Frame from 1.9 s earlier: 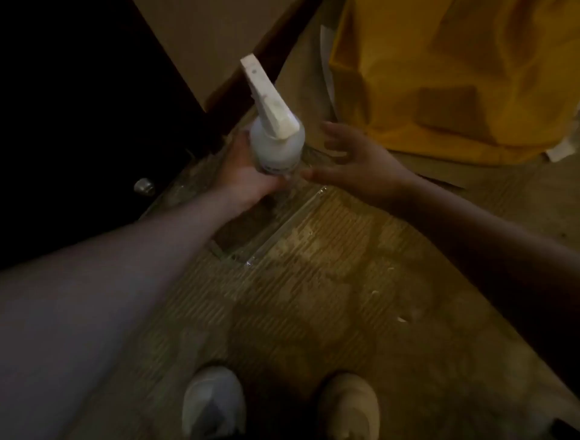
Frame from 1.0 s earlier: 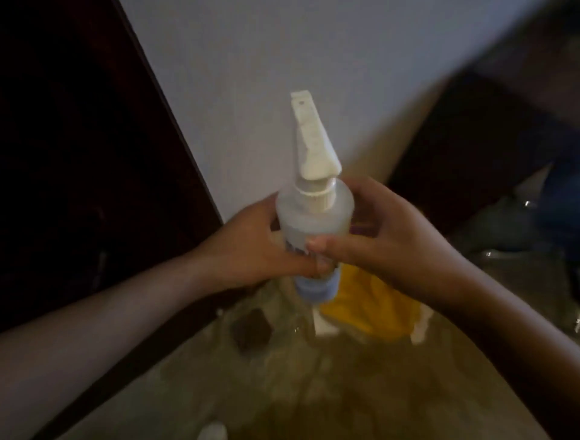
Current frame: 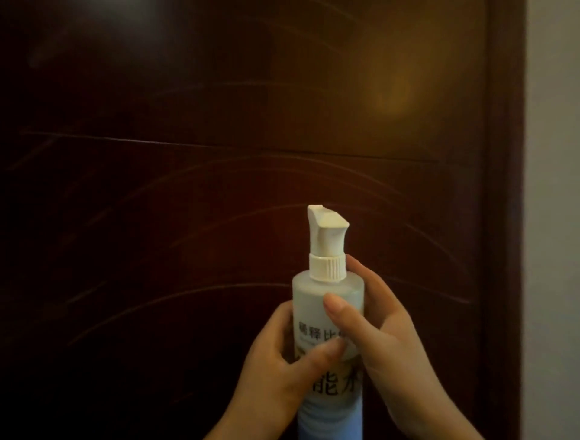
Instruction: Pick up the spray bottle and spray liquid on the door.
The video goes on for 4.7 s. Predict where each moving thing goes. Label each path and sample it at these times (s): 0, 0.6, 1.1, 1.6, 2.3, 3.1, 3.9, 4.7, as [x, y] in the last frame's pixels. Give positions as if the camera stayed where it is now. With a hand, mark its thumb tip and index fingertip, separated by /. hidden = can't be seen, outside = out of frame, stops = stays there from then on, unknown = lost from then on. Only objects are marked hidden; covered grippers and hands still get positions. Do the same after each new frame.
white and blue spray bottle: [328, 336] outside outside outside [120, 61] [429, 24] outside outside
left hand: [350, 359]/[331, 297] outside outside outside outside unknown
right hand: [328, 315]/[333, 247] outside outside outside outside unknown

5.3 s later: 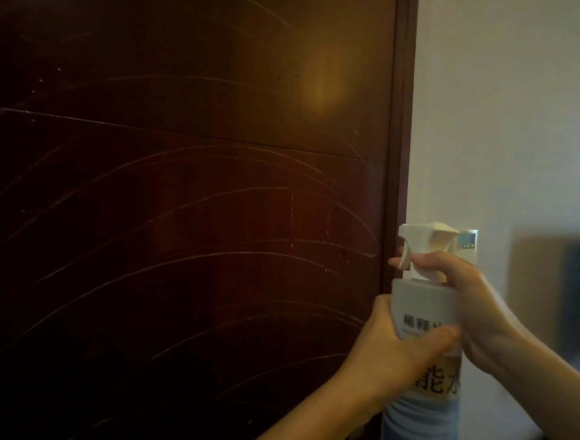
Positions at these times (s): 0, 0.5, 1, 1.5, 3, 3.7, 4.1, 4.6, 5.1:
white and blue spray bottle: [426, 347] [319, 349] [234, 363] [175, 352] outside outside outside outside outside
left hand: [468, 341]/[427, 299] [357, 337]/[322, 296] [271, 337]/[250, 292] [211, 321]/[200, 280] outside outside outside outside outside/[314, 439]
right hand: [402, 267]/[394, 255] [306, 266]/[291, 255] [221, 259]/[218, 259] [154, 251]/[159, 244] outside outside outside/[152, 438] [234, 429]/[233, 410] [299, 430]/[295, 404]

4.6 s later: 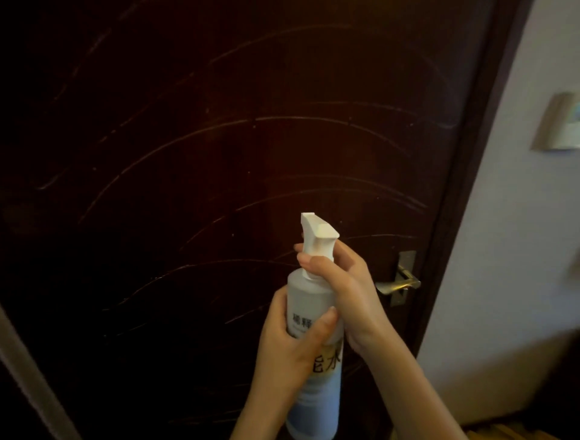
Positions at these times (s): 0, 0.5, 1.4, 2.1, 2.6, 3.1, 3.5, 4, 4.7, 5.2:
white and blue spray bottle: [314, 334] [367, 337] [419, 385] [389, 408] outside outside outside outside outside outside
left hand: [339, 317]/[316, 279] [406, 328]/[374, 280] [461, 381]/[427, 328] [423, 407]/[397, 358] [393, 420]/[373, 380] outside/[353, 406] outside/[304, 426] outside outside outside
right hand: [297, 259]/[293, 249] [364, 261]/[356, 249] [421, 311]/[410, 290] [379, 333]/[376, 319] [362, 363]/[359, 348] [339, 380]/[339, 378] [287, 406]/[290, 402] [170, 438]/[179, 431] outside outside

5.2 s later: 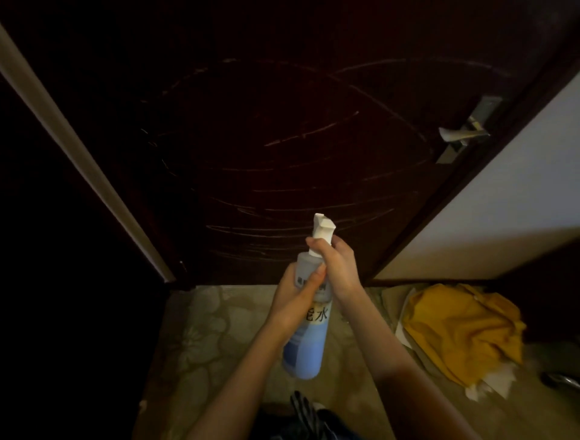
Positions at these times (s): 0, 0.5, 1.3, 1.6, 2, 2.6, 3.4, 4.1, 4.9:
white and blue spray bottle: [311, 299] [390, 305] [360, 329] [341, 338] [342, 337] [277, 356] [393, 325] [441, 303] [401, 286]
left hand: [323, 264]/[315, 262] [421, 272]/[408, 271] [391, 332]/[369, 323] [361, 338]/[352, 333] [353, 339]/[348, 336] [275, 364]/[281, 351] [422, 339]/[399, 323] [450, 310]/[440, 295] [403, 290]/[402, 283]
right hand: [305, 240]/[306, 240] [404, 244]/[403, 243] [363, 274]/[360, 271] [337, 280]/[338, 275] [336, 283]/[339, 283] [251, 303]/[256, 299] [419, 292]/[400, 286] [456, 273]/[460, 269] [398, 277]/[409, 271]

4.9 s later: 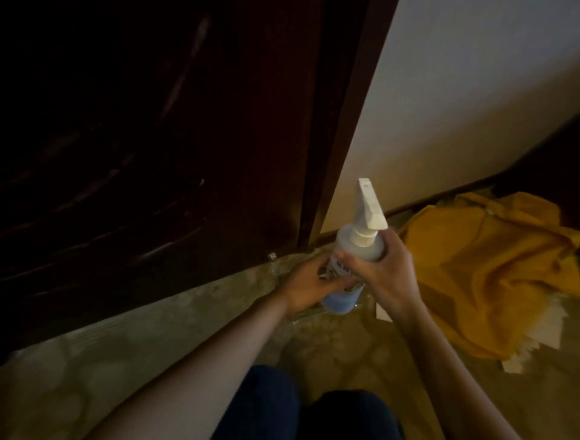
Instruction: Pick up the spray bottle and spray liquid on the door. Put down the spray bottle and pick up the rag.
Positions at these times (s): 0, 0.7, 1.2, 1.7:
white and blue spray bottle: [353, 259] [347, 269] [347, 276] [353, 275]
left hand: [355, 276]/[352, 255] [344, 285]/[344, 272] [321, 287]/[319, 267] [288, 276]/[286, 262]
right hand: [334, 253]/[360, 225] [334, 273]/[349, 259] [335, 292]/[356, 267] [304, 285]/[304, 269]

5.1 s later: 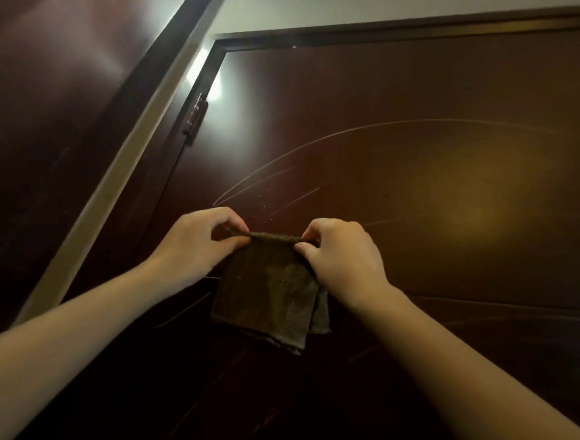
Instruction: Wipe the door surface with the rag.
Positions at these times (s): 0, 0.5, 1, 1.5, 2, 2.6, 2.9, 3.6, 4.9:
dark brown folded rag: [270, 290] [273, 275] [233, 281] [250, 277] [212, 298] [218, 301] [254, 268] [280, 188] [269, 196]
left hand: [248, 238]/[251, 235] [180, 239]/[184, 203] [169, 241]/[174, 200] [161, 242]/[173, 199] [164, 242]/[179, 197] [168, 241]/[181, 199] [168, 243]/[177, 202] [189, 240]/[174, 215] [194, 259]/[201, 223]
right hand: [292, 234]/[299, 233] [220, 271]/[240, 247] [192, 275]/[196, 234] [206, 282]/[226, 242] [165, 303]/[194, 262] [170, 304]/[207, 265] [213, 256]/[240, 217] [246, 194]/[252, 162] [235, 197]/[240, 165]

